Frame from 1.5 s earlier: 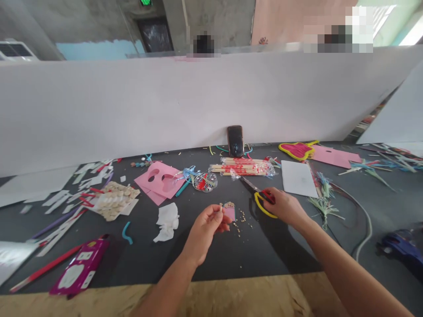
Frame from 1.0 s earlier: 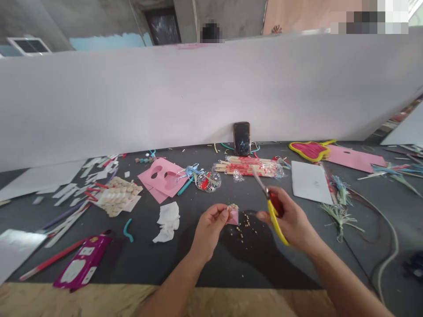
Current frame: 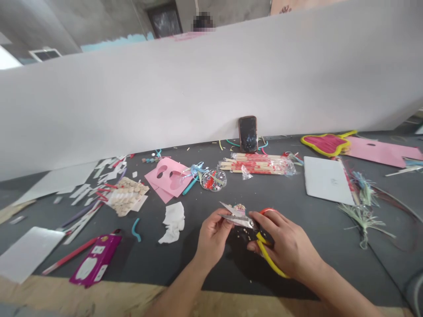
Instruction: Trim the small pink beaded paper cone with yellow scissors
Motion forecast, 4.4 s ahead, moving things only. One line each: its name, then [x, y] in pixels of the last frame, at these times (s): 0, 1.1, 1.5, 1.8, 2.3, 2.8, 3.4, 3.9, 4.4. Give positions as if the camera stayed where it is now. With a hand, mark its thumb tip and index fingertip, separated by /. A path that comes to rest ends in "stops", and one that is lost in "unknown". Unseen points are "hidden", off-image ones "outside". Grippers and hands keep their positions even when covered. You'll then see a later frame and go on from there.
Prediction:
left hand: [233, 215]/[235, 219] [233, 218]/[235, 221] [233, 219]/[236, 232] [233, 220]/[235, 235] [232, 219]/[233, 220] [233, 220]/[235, 225] stops
right hand: [250, 240]/[250, 214] [248, 241]/[251, 217] [248, 245]/[250, 218] [251, 243]/[251, 223] [249, 245]/[253, 219] [252, 242]/[252, 222] [247, 245]/[252, 219] [252, 238]/[253, 222] [248, 247]/[252, 218]

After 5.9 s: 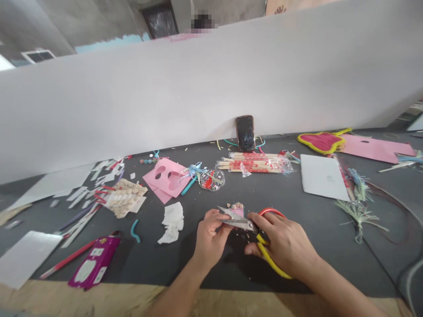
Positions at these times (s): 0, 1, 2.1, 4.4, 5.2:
scissors with yellow and red handles: [258, 233] [259, 233] [260, 235] [235, 210] [320, 274]
left hand: [232, 220]/[236, 230] [233, 219]/[236, 224] [232, 220]/[234, 236] [111, 220]/[119, 211] [91, 213]/[97, 215]
right hand: [246, 246]/[250, 218] [248, 241]/[252, 218] [247, 242]/[251, 219] [225, 215]/[230, 205] [308, 286]/[303, 257]

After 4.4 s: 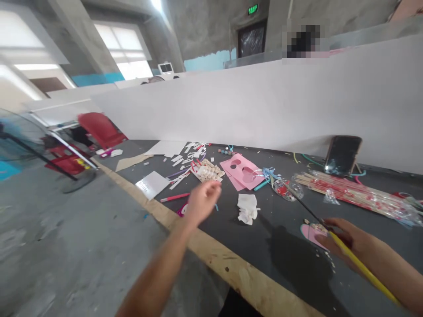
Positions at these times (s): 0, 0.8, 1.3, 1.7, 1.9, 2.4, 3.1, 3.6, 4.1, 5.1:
scissors with yellow and red handles: [334, 236] outside outside [405, 286] [388, 272] [380, 278] [386, 290] [382, 282] stops
left hand: [219, 189]/[220, 185] [189, 178]/[191, 181] [217, 169]/[215, 166] [359, 235]/[356, 236] [354, 231]/[353, 232] [350, 241]/[346, 244] [354, 246]/[354, 256] [344, 245]/[346, 249] [346, 245]/[343, 249] [346, 246]/[348, 254]
right hand: [321, 235]/[322, 228] outside unknown

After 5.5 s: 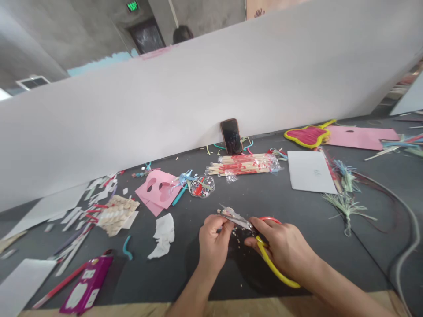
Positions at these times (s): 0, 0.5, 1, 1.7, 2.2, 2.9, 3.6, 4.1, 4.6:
right hand: [249, 238]/[250, 223] [245, 247]/[247, 217] [249, 236]/[250, 223] [247, 240]/[247, 221] [247, 236]/[248, 221] [248, 239]/[249, 223] [245, 246]/[247, 217] [247, 238]/[247, 222] [246, 242]/[247, 218]

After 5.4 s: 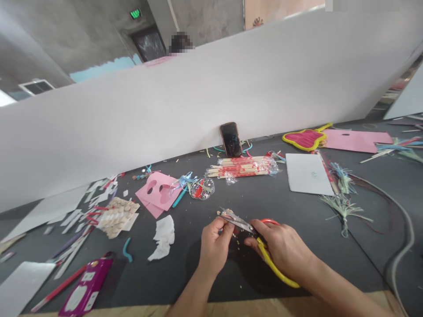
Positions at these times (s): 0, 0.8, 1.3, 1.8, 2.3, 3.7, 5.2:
scissors with yellow and red handles: [257, 238] [256, 235] [257, 236] [258, 236] [267, 218] [256, 233] [257, 237]
left hand: [233, 219]/[238, 228] [233, 219]/[239, 230] [233, 220]/[237, 227] [233, 220]/[238, 231] [224, 211]/[229, 213] [232, 218]/[235, 221] [231, 220]/[236, 231]
right hand: [249, 237]/[251, 227] [246, 245]/[247, 220] [248, 237]/[252, 229] [249, 240]/[250, 228] [259, 220]/[258, 206] [245, 242]/[247, 221] [247, 239]/[250, 226]

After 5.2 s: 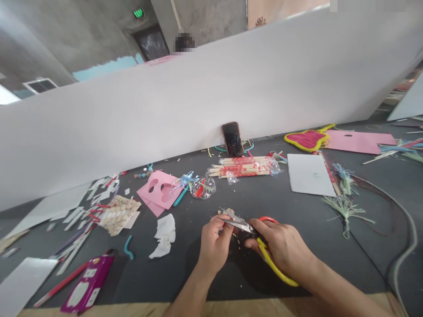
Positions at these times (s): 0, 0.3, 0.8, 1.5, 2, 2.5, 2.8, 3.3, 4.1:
left hand: [233, 219]/[237, 230] [234, 219]/[238, 222] [231, 220]/[237, 224] [230, 219]/[234, 219] [232, 219]/[236, 225] stops

